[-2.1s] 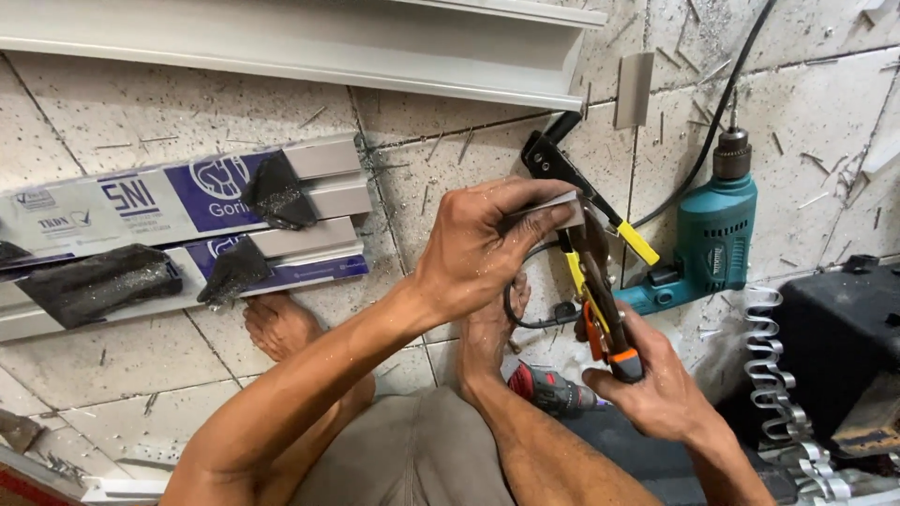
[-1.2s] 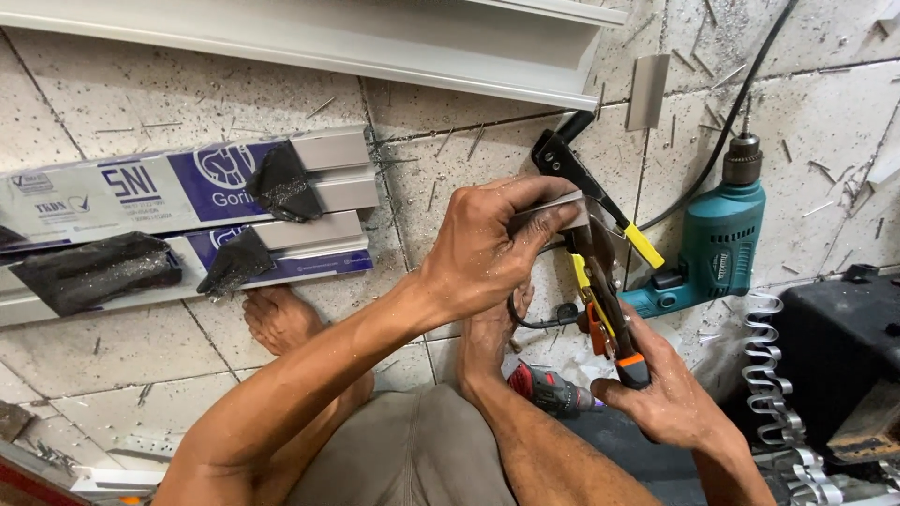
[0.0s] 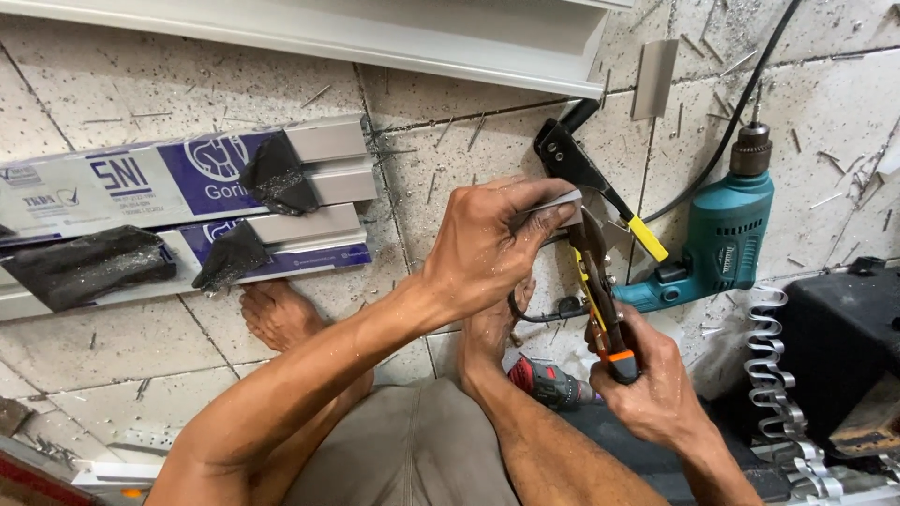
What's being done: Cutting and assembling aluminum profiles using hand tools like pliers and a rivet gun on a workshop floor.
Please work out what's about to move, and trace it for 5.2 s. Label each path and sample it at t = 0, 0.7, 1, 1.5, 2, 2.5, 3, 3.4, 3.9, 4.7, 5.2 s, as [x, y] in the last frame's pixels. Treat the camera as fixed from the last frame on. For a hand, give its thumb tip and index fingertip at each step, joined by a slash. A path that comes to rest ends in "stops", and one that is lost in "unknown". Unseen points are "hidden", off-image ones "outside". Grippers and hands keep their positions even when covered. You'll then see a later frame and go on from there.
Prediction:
orange-handled tin snips: [600, 301] [600, 300] [602, 300] [588, 290] [586, 295] [583, 297] [597, 301] [598, 299] [605, 303] [744, 266] [702, 301]
small aluminum angle piece: [557, 209] [559, 214] [558, 215] [552, 209] [547, 215] [553, 226] [555, 245] [553, 243] [566, 258] [577, 249] [562, 234]
left hand: [565, 220]/[576, 195] [565, 225]/[577, 198] [565, 228]/[577, 201] [557, 214]/[571, 203] [560, 220]/[570, 193] [565, 225]/[555, 212] [567, 219]/[560, 219] [559, 221]/[548, 225] [571, 246]/[552, 251] [571, 245]/[576, 234] [556, 226]/[559, 224]
right hand: [602, 372]/[588, 333] [590, 369]/[583, 315] [605, 363]/[592, 319] [583, 338]/[581, 300] [580, 341]/[581, 301] [574, 338]/[586, 289] [595, 330]/[609, 286] [591, 335]/[607, 280] [608, 339]/[623, 281] [707, 291]/[762, 258] [663, 364]/[704, 270]

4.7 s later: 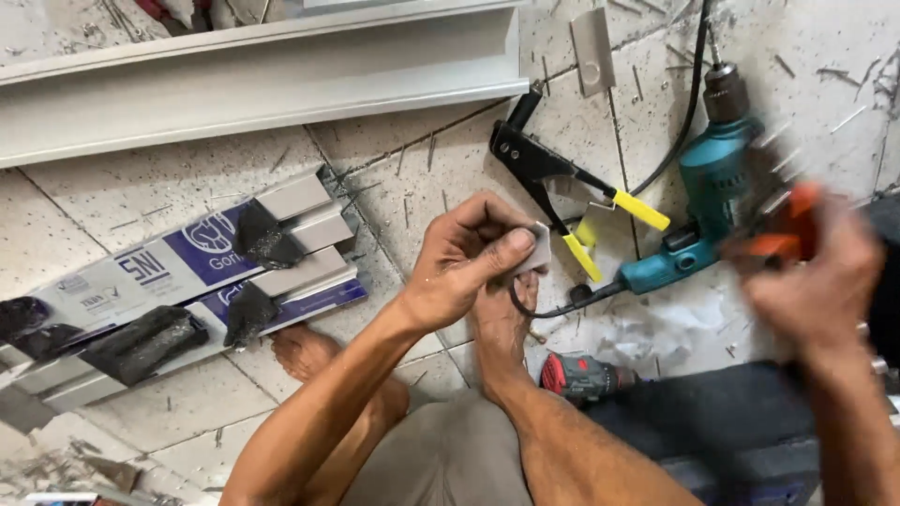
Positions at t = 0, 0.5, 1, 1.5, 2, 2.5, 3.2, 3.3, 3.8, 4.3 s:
orange-handled tin snips: [771, 208] [744, 251] [609, 302] [597, 299] [604, 307] [603, 310] [605, 305] [623, 295] [594, 310] [585, 304]
small aluminum angle piece: [532, 250] [520, 238] [528, 238] [526, 243] [533, 255] [535, 257] [542, 261] [535, 252] [502, 231] [521, 233]
left hand: [523, 248]/[528, 236] [511, 233]/[516, 229] [522, 238]/[521, 231] [519, 245]/[516, 238] [527, 254]/[526, 248] [530, 253]/[538, 250] [538, 259]/[552, 237] [534, 251]/[540, 210] [525, 254]/[504, 212] [523, 251]/[523, 232]
right hand: [738, 245]/[787, 195] [719, 333]/[735, 222] [628, 387]/[613, 290] [632, 386]/[607, 291] [637, 393]/[611, 298] [643, 396]/[607, 309] [628, 378]/[610, 300] [637, 392]/[607, 314] [622, 406]/[588, 326] [604, 405]/[575, 336]

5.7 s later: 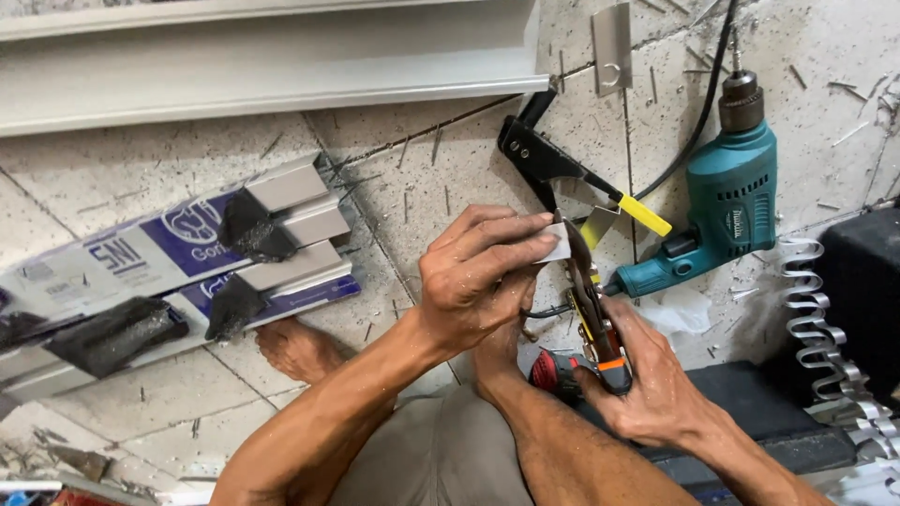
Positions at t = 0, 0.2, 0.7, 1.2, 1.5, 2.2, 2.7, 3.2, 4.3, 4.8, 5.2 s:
orange-handled tin snips: [596, 320] [588, 311] [711, 275] [871, 138] [871, 138] [871, 138] [871, 138] [871, 138] [871, 138] [871, 180] [637, 283]
small aluminum angle piece: [551, 243] [548, 240] [543, 239] [571, 197] [628, 114] [554, 62] [581, 69] [619, 113] stops
small aluminum angle piece: hidden hidden hidden hidden hidden hidden hidden hidden [506, 243] [502, 213] [510, 208]
long aluminum channel: [267, 63] [267, 63] [267, 63] [267, 63] [267, 63] [280, 78] [159, 102] [185, 133] [225, 107] stops
left hand: [541, 270]/[553, 244] [534, 267]/[547, 243] [530, 260]/[546, 242] [577, 213]/[555, 229] [624, 145]/[615, 129] [486, 58]/[523, 20] [416, 50]/[447, 27] [389, 109]/[413, 24] [525, 254]/[535, 233] [532, 221]/[539, 191] [541, 216]/[552, 181]
right hand: [583, 374]/[585, 303] [582, 371]/[570, 308] [668, 326]/[696, 257] [484, 298]/[489, 284] [612, 166]/[640, 89] [544, 87]/[545, 61] [567, 90]/[574, 77] unknown

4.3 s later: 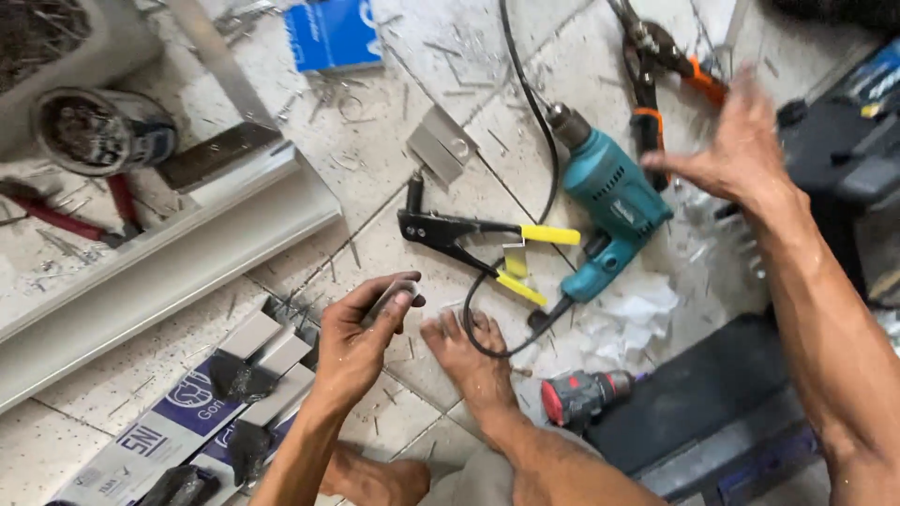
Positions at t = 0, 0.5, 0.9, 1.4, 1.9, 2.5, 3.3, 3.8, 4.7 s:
orange-handled tin snips: [664, 73] [664, 98] [477, 292] [446, 309] [451, 305] [474, 286] [482, 275] [496, 272] [502, 281]
small aluminum angle piece: [390, 299] [353, 282] [346, 278] [350, 276] [356, 278] [361, 288] [362, 288] [362, 298] [370, 306]
left hand: [409, 302]/[416, 278] [379, 277]/[378, 249] [374, 273]/[363, 243] [373, 273]/[356, 245] [379, 274]/[358, 246] [386, 286]/[353, 261] [385, 289]/[367, 281] [385, 305]/[382, 303] [382, 315]/[386, 312]
right hand: [652, 159]/[753, 62] [689, 195]/[683, 160] [574, 342]/[549, 264] [545, 353]/[523, 285] [548, 334]/[532, 272] [559, 295]/[551, 242] [561, 289]/[557, 230] [580, 271]/[565, 233] [581, 281]/[556, 233]

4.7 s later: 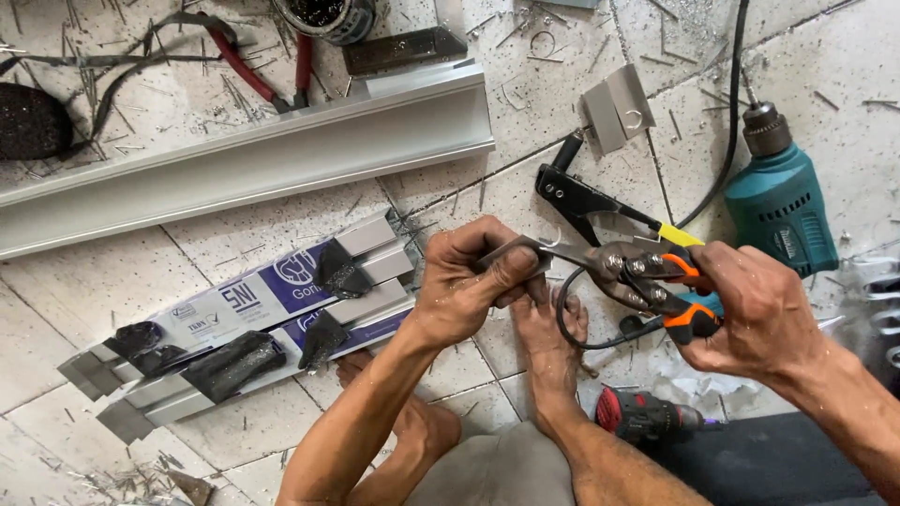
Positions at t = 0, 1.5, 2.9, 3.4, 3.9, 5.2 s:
orange-handled tin snips: [643, 282] [630, 314] [625, 322] [625, 314] [627, 321] [637, 317]
small aluminum angle piece: [515, 253] [516, 252] [518, 264] [523, 265] [525, 271] [537, 280]
left hand: [526, 266]/[525, 265] [532, 263]/[533, 256] [538, 273]/[546, 271] [544, 277]/[557, 266] [545, 280]/[556, 271] [557, 290]/[567, 285]
right hand: [689, 317]/[688, 259] [657, 387]/[626, 294] [663, 389]/[642, 306] [659, 388]/[632, 301] [659, 385]/[645, 313] [661, 366]/[658, 323]

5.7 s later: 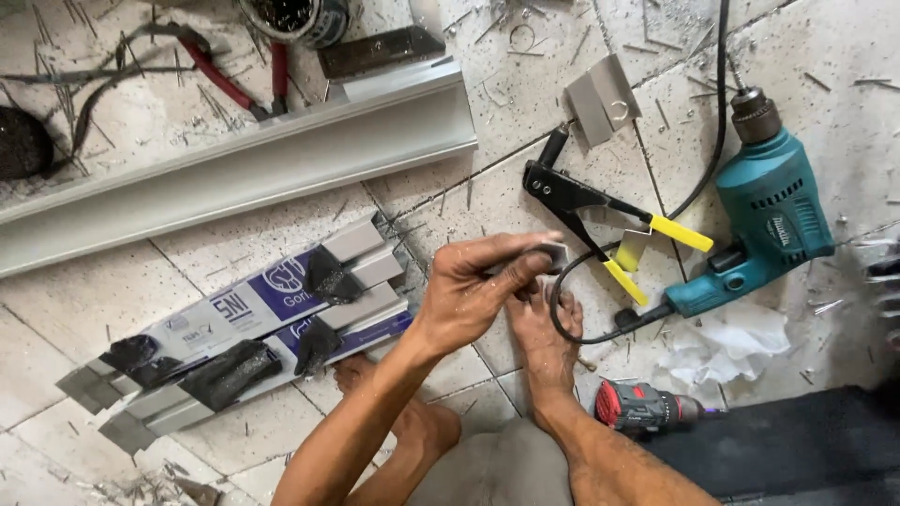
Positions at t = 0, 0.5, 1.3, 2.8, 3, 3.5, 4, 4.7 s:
orange-handled tin snips: [686, 214] [746, 97] [746, 97] [746, 97] [746, 97] [746, 97] [746, 97] outside
small aluminum angle piece: [537, 259] [531, 235] [488, 106] [487, 130] [479, 132] [597, 201] [545, 241] [518, 216]
long aluminum channel: [239, 169] [239, 169] [250, 183] [253, 184] [247, 189] [275, 183] stops
left hand: [541, 261]/[552, 243] [537, 230]/[537, 212] [423, 119]/[438, 85] [424, 146]/[439, 107] [420, 142]/[436, 109] [508, 194]/[499, 132] [548, 253]/[547, 222] [539, 231]/[524, 195]
right hand: [526, 313]/[509, 290] [550, 303]/[544, 268] [502, 117]/[503, 115] [504, 149]/[504, 143] [500, 147]/[498, 143] [607, 207]/[596, 178] [841, 199]/outside [531, 302]/[542, 293]

